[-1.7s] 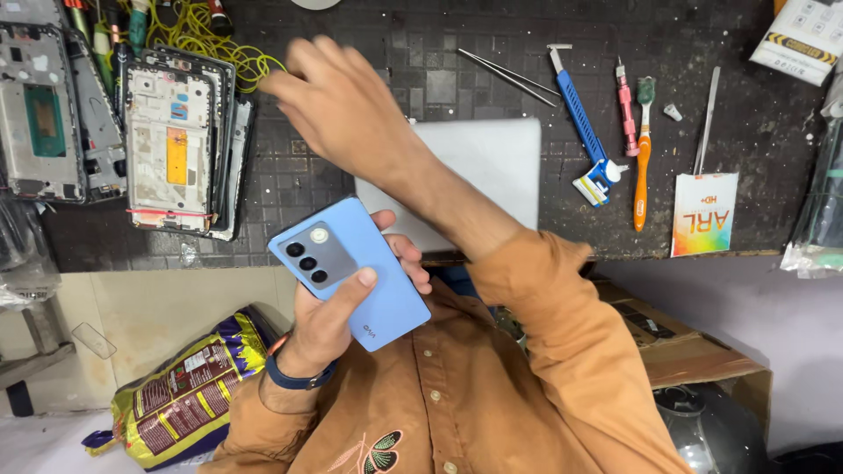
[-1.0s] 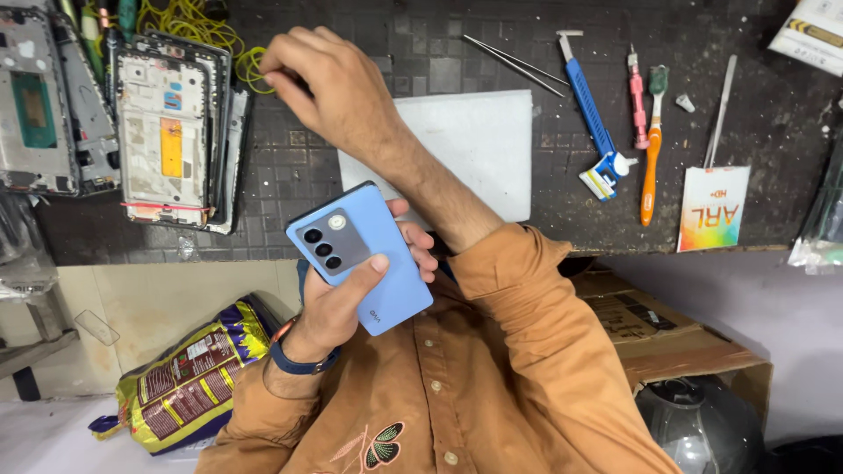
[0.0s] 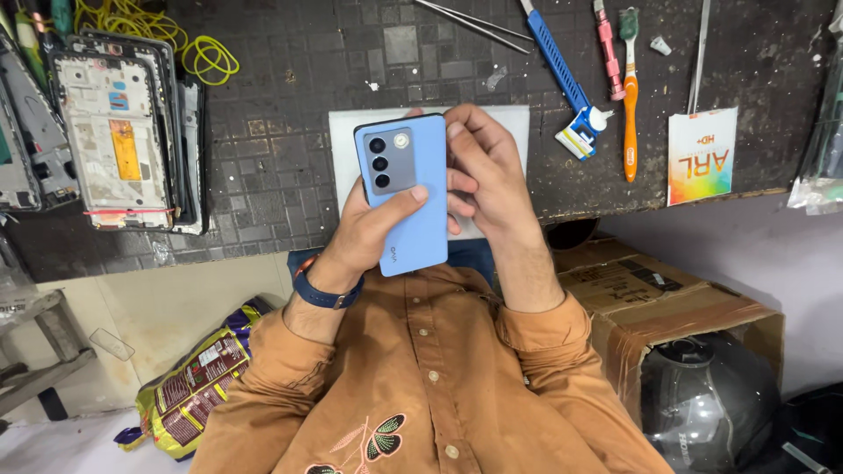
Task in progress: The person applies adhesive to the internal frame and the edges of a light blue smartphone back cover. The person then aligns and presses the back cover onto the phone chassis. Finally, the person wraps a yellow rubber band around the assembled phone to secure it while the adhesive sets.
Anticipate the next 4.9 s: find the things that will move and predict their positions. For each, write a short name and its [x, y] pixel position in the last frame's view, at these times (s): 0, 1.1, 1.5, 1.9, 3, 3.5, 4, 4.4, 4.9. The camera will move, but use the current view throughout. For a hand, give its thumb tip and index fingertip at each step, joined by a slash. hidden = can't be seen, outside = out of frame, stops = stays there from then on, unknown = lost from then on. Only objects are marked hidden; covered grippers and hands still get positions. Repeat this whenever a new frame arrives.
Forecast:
light blue smartphone: [407, 195] [399, 229] [392, 201] [404, 202] [377, 213] [382, 217] [374, 220] [375, 231] [406, 239]
yellow rubber band: hidden [437, 212] [388, 207] [408, 205] [447, 226] [418, 238] [425, 240] [461, 246] [474, 223]
left hand: [419, 188]/[444, 144] [413, 223]/[434, 204] [340, 172]/[425, 160] [364, 183]/[419, 155] [375, 189]/[362, 149] [369, 199]/[347, 163] [349, 202]/[325, 160] [339, 212]/[315, 176] [397, 221]/[382, 189]
right hand: [457, 126]/[445, 134] [468, 228]/[466, 228] [384, 308]/[401, 245] [420, 289]/[424, 230] [482, 268]/[484, 266] [418, 294]/[432, 281] [437, 284]/[454, 281] [501, 242]/[497, 269] [517, 222]/[504, 250]

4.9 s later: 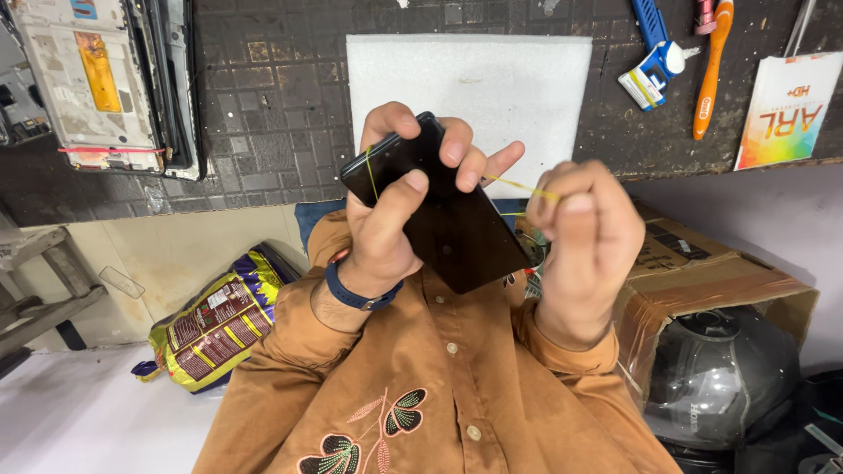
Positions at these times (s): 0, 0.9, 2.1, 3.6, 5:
light blue smartphone: [436, 204] [414, 185] [385, 164] [426, 231] [451, 215]
yellow rubber band: [516, 188] [463, 204] [397, 173] [441, 248] [469, 231]
left hand: [426, 182]/[410, 141] [388, 162]/[366, 112] [328, 131]/[292, 92] [397, 211]/[371, 190] [433, 200]/[430, 122]
right hand: [573, 191]/[548, 222] [474, 246]/[484, 251] [424, 280]/[432, 239] [471, 255]/[488, 217] [481, 249]/[517, 245]

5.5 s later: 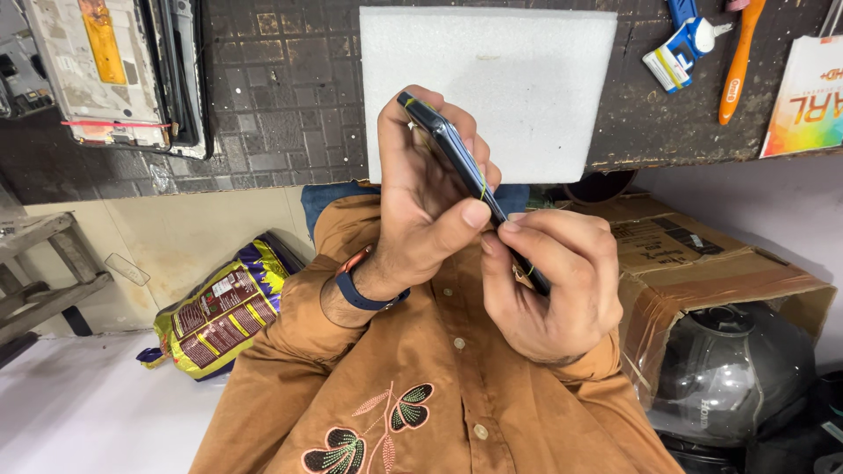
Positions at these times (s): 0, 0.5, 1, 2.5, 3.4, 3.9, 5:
light blue smartphone: [472, 188] [458, 200] [458, 175] [365, 227] [324, 216] [373, 198] [379, 202]
yellow rubber band: [482, 192] [460, 204] [481, 190] [350, 224] [291, 205] [378, 199] [400, 207]
left hand: [483, 207]/[434, 108] [435, 192]/[420, 118] [419, 184]/[427, 93] [323, 225]/[343, 174] [305, 231]/[283, 163] [392, 219]/[343, 159] [427, 234]/[372, 177]
right hand: [490, 221]/[516, 225] [474, 233]/[508, 236] [517, 215]/[583, 191] [430, 315]/[469, 261] [469, 150]/[481, 146] [487, 182]/[495, 180] [452, 225]/[460, 213]

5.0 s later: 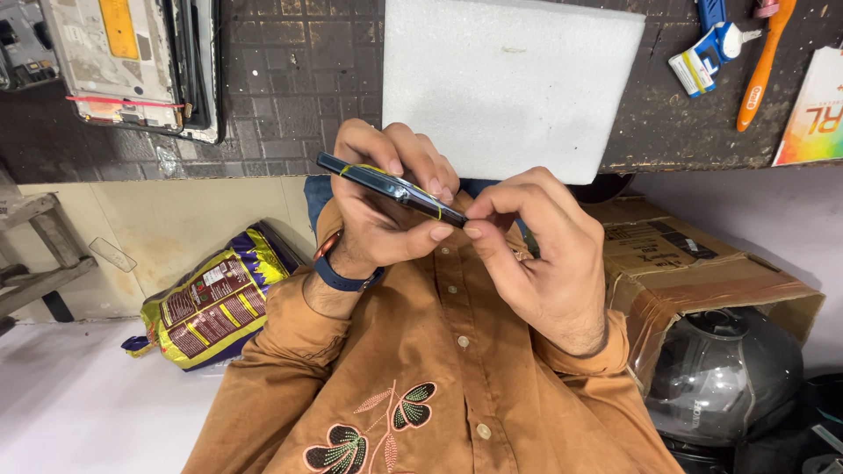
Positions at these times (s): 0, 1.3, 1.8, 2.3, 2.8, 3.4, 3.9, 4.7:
light blue smartphone: [398, 192] [405, 183] [458, 150] [458, 147] [384, 156] [315, 143] [310, 147] [381, 172]
yellow rubber band: [419, 199] [419, 183] [470, 160] [468, 148] [394, 161] [318, 147] [312, 151] [368, 146]
left hand: [445, 228]/[391, 166] [434, 201]/[386, 148] [440, 163]/[477, 80] [442, 166]/[509, 102] [368, 175]/[422, 107] [284, 169]/[337, 90] [279, 172]/[328, 90] [375, 202]/[392, 150]
right hand: [471, 219]/[480, 207] [462, 211]/[475, 196] [499, 211]/[516, 183] [512, 209]/[509, 180] [522, 61]/[513, 50] outside outside [521, 157]/[517, 152]

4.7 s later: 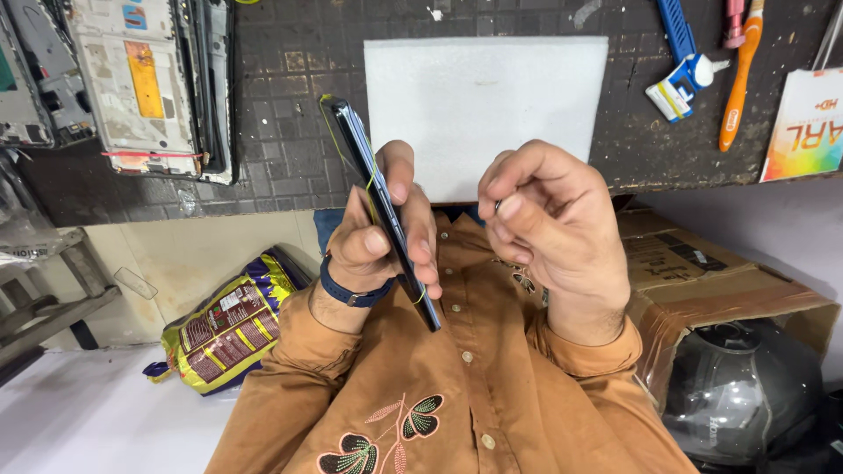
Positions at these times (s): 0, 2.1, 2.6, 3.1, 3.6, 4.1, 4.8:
light blue smartphone: [382, 211] [395, 217] [384, 211] [412, 152] [431, 156] [427, 156] [468, 207]
yellow rubber band: [370, 188] [398, 209] [391, 209] [420, 157] [438, 168] [426, 183] [471, 216]
yellow rubber band: hidden hidden hidden hidden [456, 37] [430, 108] [446, 133]
left hand: [377, 238]/[392, 191] [404, 242]/[410, 202] [405, 231]/[415, 189] [351, 130]/[446, 95] [369, 115]/[467, 110] [362, 129]/[406, 100] [430, 168]/[497, 173]

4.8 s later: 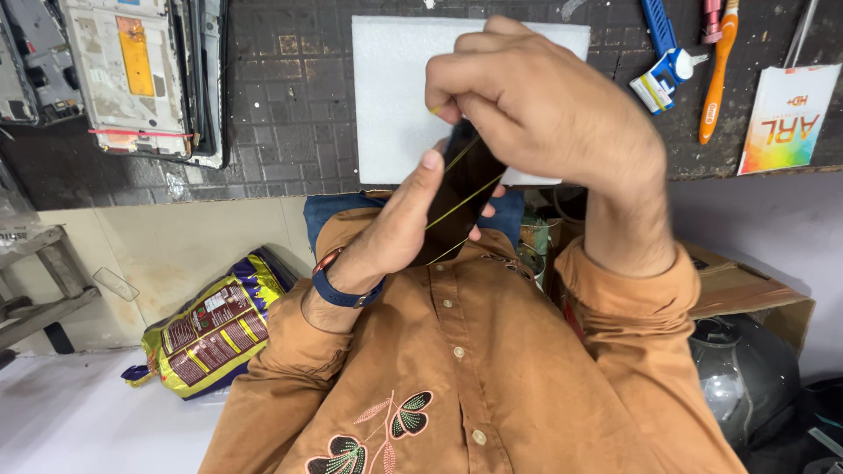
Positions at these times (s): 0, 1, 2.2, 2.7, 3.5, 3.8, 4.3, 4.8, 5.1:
light blue smartphone: [461, 191] [417, 108] [470, 160] [421, 166] [359, 134] [375, 134] [380, 127] [397, 115] [421, 112]
yellow rubber band: [464, 200] [424, 113] [460, 154] [424, 161] [360, 173] [374, 169] [389, 166] [429, 140] [432, 136]
yellow rubber band: [440, 109] [441, 93] [475, 141] [422, 188] [390, 187] [400, 185] [396, 174] [420, 144] [441, 153]
left hand: [423, 149]/[489, 158] [342, 55]/[443, 62] [399, 95]/[465, 74] [441, 122]/[474, 84] [282, 71]/[401, 18] [299, 79]/[411, 13] [313, 78]/[423, 7] [385, 62]/[405, 13] [430, 66]/[400, 22]
right hand: [460, 98]/[452, 112] [487, 186]/[504, 166] [437, 273]/[498, 224] [393, 274]/[437, 218] [422, 239]/[446, 226] [440, 218]/[448, 215] [476, 213]/[467, 213] [471, 215]/[485, 186] [443, 201]/[472, 148]

